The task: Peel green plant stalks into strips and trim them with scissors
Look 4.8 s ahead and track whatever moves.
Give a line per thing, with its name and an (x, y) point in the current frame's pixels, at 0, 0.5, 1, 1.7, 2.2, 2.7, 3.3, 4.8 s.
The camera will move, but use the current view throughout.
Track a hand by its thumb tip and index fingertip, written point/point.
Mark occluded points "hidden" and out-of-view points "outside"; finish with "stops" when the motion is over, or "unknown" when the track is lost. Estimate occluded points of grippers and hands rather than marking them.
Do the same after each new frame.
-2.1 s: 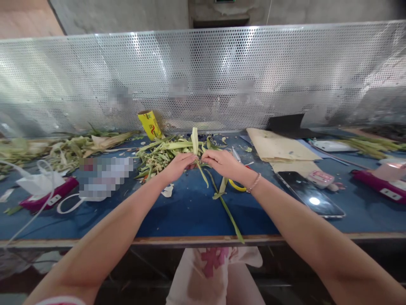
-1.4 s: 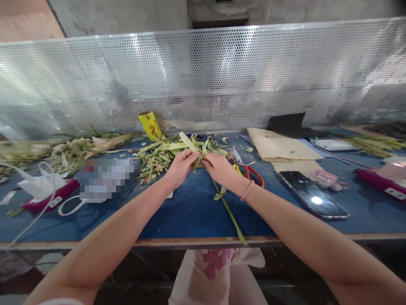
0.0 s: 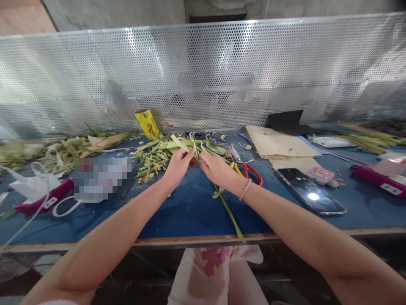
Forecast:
left hand: (195, 150)/(194, 157) (194, 155)/(195, 160) (194, 149)/(192, 153) (197, 160)/(200, 152) stops
right hand: (202, 161)/(201, 165) (202, 159)/(202, 165) (202, 158)/(204, 155) (203, 156)/(202, 160) (204, 157)/(201, 160) (204, 155)/(200, 158) (203, 157)/(201, 157) (201, 165)/(193, 156)

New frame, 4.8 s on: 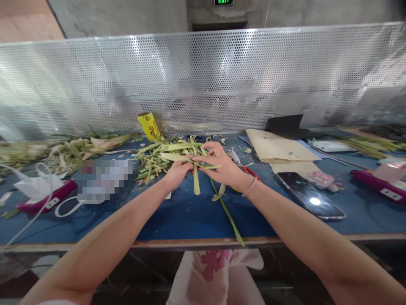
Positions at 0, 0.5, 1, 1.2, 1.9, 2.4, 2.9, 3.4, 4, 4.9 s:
right hand: (202, 167)/(193, 159) (209, 162)/(205, 166) (206, 162)/(204, 166) (207, 160)/(203, 162) (208, 155)/(206, 152) (205, 159)/(203, 162) (203, 162)/(200, 165) (201, 163)/(201, 166) (202, 161)/(203, 157) (205, 161)/(205, 167)

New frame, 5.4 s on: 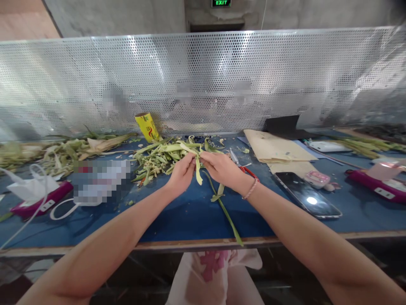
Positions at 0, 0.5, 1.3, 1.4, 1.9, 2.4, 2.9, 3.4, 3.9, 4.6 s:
pale green plant stalk with split strips: (197, 158) (195, 157) (194, 157) (193, 158) (201, 168) (201, 162) (198, 160) (199, 161) (199, 163) (197, 157)
left hand: (197, 160)/(197, 168) (194, 157)/(199, 162) (191, 154)/(190, 163) (194, 157)/(194, 165) (201, 173)/(204, 167) (201, 162)/(199, 164) (196, 158)/(195, 159) (198, 157)/(197, 157) (196, 156)/(196, 158) (193, 155)/(191, 157)
right hand: (203, 161)/(203, 167) (205, 157)/(201, 155) (209, 155)/(203, 155) (208, 154)/(202, 148) (198, 167)/(192, 164) (205, 156)/(205, 157) (205, 160)/(201, 160) (204, 162)/(202, 164) (206, 164)/(197, 163) (201, 157)/(202, 158)

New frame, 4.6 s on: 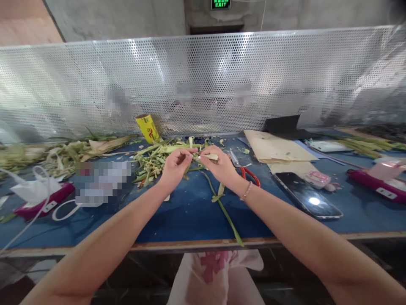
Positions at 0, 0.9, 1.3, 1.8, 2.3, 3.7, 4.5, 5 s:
left hand: (192, 156)/(190, 158) (192, 159)/(190, 153) (196, 161)/(193, 156) (198, 164)/(191, 167) (195, 162)/(189, 166) (199, 167)/(192, 170) (200, 160)/(197, 167) (197, 160)/(196, 162)
right hand: (200, 158)/(201, 159) (204, 160)/(197, 159) (203, 159)/(195, 159) (202, 156)/(208, 166) unknown

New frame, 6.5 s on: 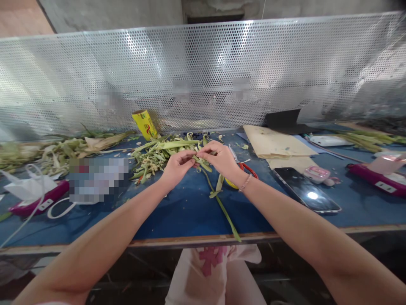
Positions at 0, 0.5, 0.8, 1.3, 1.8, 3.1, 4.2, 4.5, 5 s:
left hand: (197, 161)/(198, 155) (198, 159)/(192, 156) (199, 158)/(197, 159) (198, 157)/(195, 156) (196, 157)/(195, 156) (197, 157)/(195, 156) (198, 160)/(196, 160) (198, 164)/(197, 166) (197, 159)/(196, 159)
right hand: (199, 154)/(199, 155) (199, 154)/(204, 152) (201, 152)/(206, 150) (200, 151)/(202, 154) (201, 152)/(201, 151) (200, 155)/(200, 153) (202, 149)/(204, 154) (208, 146)/(206, 150) (207, 146)/(206, 151)

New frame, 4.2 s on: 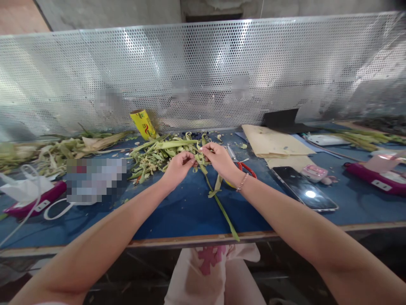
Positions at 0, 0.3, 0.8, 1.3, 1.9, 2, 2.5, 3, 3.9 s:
pale green plant stalk with split strips: (199, 158) (201, 159) (201, 157) (199, 156) (198, 157) (198, 157) (197, 155) (194, 155) (191, 154)
left hand: (196, 160)/(195, 160) (196, 163)/(196, 165) (195, 159)/(194, 159) (191, 153)/(193, 162) (190, 151)/(189, 161) (189, 151)/(189, 161) (187, 150)/(187, 159) (190, 154)/(189, 162) (187, 148)/(186, 157)
right hand: (201, 149)/(202, 154) (206, 146)/(205, 150) (206, 146)/(205, 150) (205, 145)/(203, 150) (206, 145)/(204, 148) (208, 143)/(206, 147) (206, 141)/(206, 142) (198, 152)/(201, 157) (195, 152)/(195, 157)

